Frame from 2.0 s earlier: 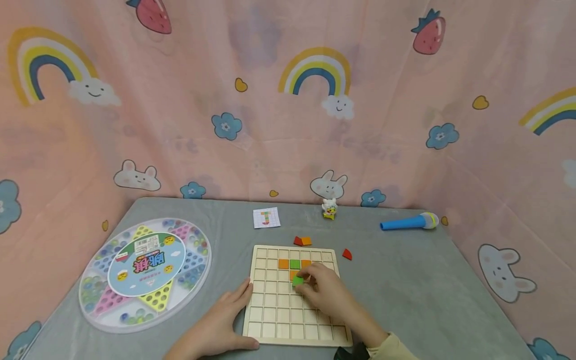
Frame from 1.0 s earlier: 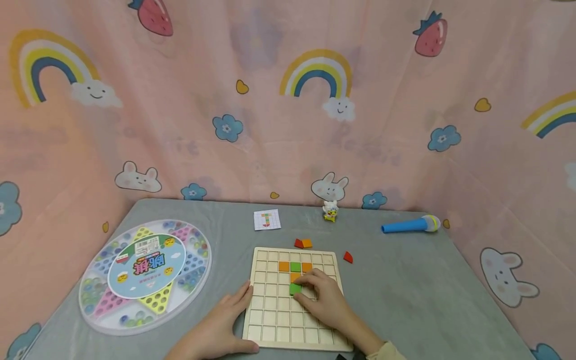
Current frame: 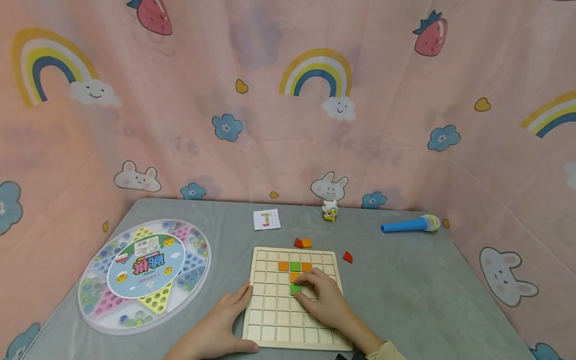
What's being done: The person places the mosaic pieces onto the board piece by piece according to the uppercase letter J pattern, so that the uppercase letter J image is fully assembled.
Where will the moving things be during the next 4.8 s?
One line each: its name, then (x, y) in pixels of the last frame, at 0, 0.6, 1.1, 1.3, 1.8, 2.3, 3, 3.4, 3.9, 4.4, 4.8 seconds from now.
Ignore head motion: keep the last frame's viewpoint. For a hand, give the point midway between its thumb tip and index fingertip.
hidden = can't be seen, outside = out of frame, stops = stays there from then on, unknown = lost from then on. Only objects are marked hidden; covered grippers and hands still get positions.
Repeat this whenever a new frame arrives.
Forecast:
orange square mosaic tile: (307, 243) (307, 243) (307, 243) (307, 243) (307, 243) (307, 243) (307, 243) (307, 243) (306, 241) (310, 240) (310, 254)
right hand: (302, 288) (301, 288) (326, 263) (340, 253) (359, 246) (359, 250) (325, 236) (315, 240) (316, 241) (319, 240) (320, 256)

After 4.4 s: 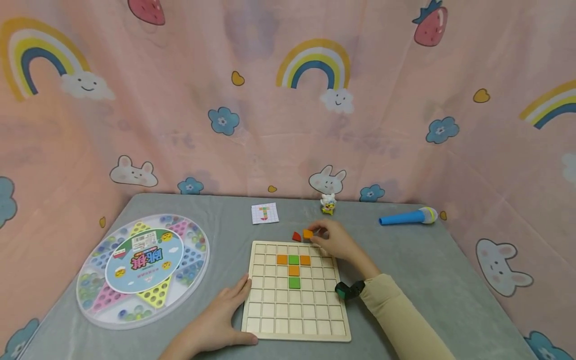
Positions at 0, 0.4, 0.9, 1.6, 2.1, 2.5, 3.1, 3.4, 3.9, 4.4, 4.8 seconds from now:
orange square mosaic tile: (308, 234) (309, 248) (296, 281) (295, 296) stops
right hand: (317, 234) (318, 250) (306, 282) (304, 296) (303, 296) (303, 295) (303, 295) (303, 295) (303, 295) (317, 265) (352, 240)

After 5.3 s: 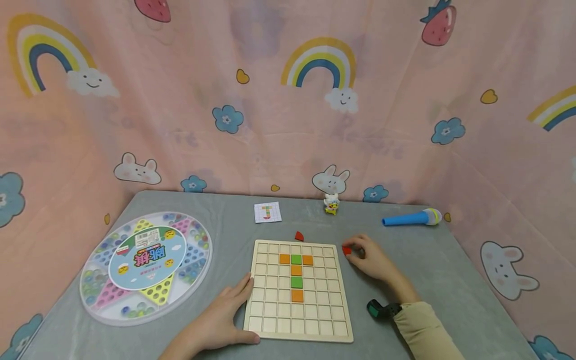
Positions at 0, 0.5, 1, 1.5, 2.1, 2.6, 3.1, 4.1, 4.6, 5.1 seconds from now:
red quarter-circle mosaic tile: (347, 250) (344, 253) (343, 253) (345, 253) (347, 251) (345, 252) (322, 273) (297, 310) stops
right hand: (351, 249) (350, 250) (352, 248) (352, 252) (354, 252) (352, 253) (327, 275) (304, 311) stops

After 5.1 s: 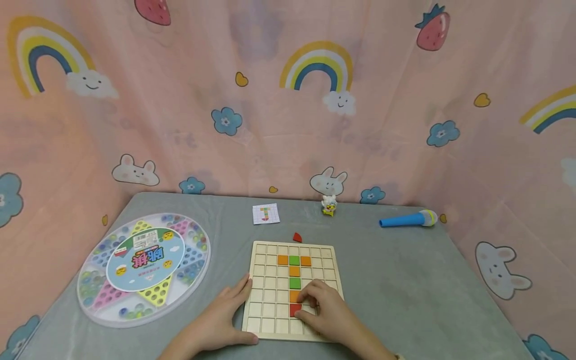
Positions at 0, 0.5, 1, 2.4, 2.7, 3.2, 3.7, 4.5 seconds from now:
right hand: (302, 307) (304, 297) (309, 256) (302, 235) (302, 234) (303, 232) (306, 236) (301, 236)

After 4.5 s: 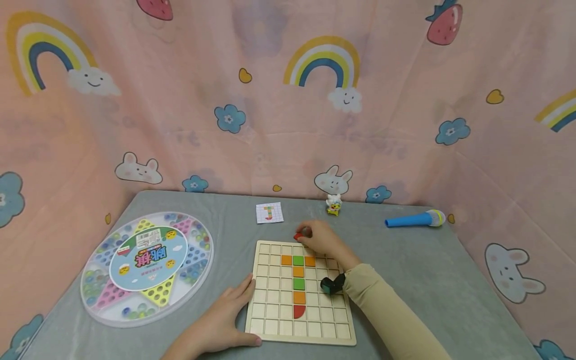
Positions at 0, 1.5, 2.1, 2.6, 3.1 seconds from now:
red quarter-circle mosaic tile: (298, 237) (291, 279) (286, 311) stops
right hand: (305, 236) (300, 279) (292, 313) stops

